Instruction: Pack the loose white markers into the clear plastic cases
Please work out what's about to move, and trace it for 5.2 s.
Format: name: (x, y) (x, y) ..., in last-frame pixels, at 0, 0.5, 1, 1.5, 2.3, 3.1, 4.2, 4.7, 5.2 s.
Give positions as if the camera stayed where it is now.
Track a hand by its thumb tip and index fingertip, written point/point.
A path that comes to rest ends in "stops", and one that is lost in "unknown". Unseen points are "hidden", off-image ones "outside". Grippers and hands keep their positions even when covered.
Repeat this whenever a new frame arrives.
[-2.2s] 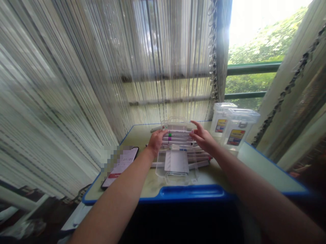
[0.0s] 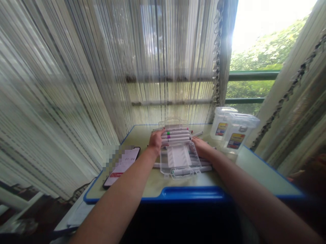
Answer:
white marker with green tip: hidden hidden (197, 135) (201, 129) (188, 129) (183, 131) (204, 119) (201, 130) (191, 130)
right hand: (188, 147)/(182, 144) (188, 145)/(182, 142) (202, 131)/(197, 128) (210, 128)/(206, 123) (192, 134)/(191, 132) (191, 134)/(189, 131) (200, 128)/(200, 119) (197, 130)/(196, 128) (194, 135)/(189, 132)

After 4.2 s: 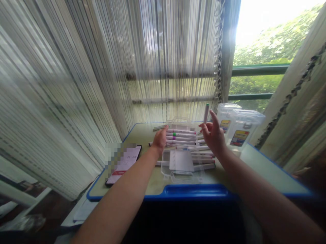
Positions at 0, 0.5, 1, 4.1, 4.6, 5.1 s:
white marker with green tip: (206, 116) (204, 127) (193, 128) (181, 130) stops
right hand: (202, 125)/(202, 116) (199, 127)/(198, 126) (196, 132)/(191, 130) (193, 134)/(185, 132) (196, 130)/(192, 123) (196, 131)/(192, 124)

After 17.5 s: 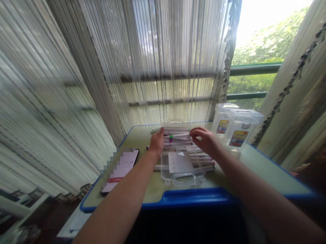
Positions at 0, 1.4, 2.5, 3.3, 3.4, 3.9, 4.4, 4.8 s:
open clear plastic case with markers: (179, 150) (180, 151) (181, 150) (176, 144) (176, 141) (171, 136) (165, 134) (166, 134)
white marker with green tip: (177, 129) (179, 130) (179, 129) (172, 123) (169, 121) (161, 121) (153, 120) (154, 121)
left hand: (166, 126)/(166, 137) (167, 128)/(168, 134) (169, 134)/(170, 132) (161, 132)/(163, 131) (160, 132)/(162, 130) (155, 131)/(157, 128) (149, 131)/(150, 128) (149, 131)/(150, 128)
right hand: (192, 137)/(188, 138) (188, 135)/(189, 132) (190, 135)/(189, 131) (193, 141)/(196, 141) (194, 140)/(197, 140) (191, 147)/(190, 145) (184, 163)/(182, 161) (184, 167)/(182, 166)

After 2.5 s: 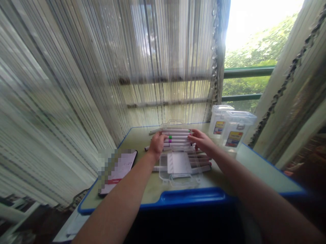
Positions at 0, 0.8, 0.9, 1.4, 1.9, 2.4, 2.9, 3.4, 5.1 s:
open clear plastic case with markers: (178, 151) (174, 146) (174, 142) (168, 138) (162, 135) (164, 135) (162, 134) (174, 147) (176, 155)
white marker with green tip: (177, 131) (169, 124) (166, 123) (159, 123) (150, 122) (151, 122) (149, 121) (173, 127) (177, 136)
white marker with dark tip: hidden hidden hidden hidden hidden hidden (187, 145) (195, 132) (202, 137)
left hand: (166, 136)/(168, 133) (159, 134)/(161, 133) (157, 133)/(160, 131) (153, 132)/(155, 130) (147, 133)/(148, 130) (147, 133)/(148, 130) (145, 131)/(145, 128) (162, 135)/(164, 131) (166, 133)/(169, 137)
right hand: (187, 136)/(186, 132) (191, 142)/(193, 142) (191, 141)/(194, 141) (188, 148)/(188, 146) (182, 164)/(179, 162) (182, 167)/(179, 167) (181, 152)/(178, 150) (194, 128)/(194, 129) (198, 124)/(197, 122)

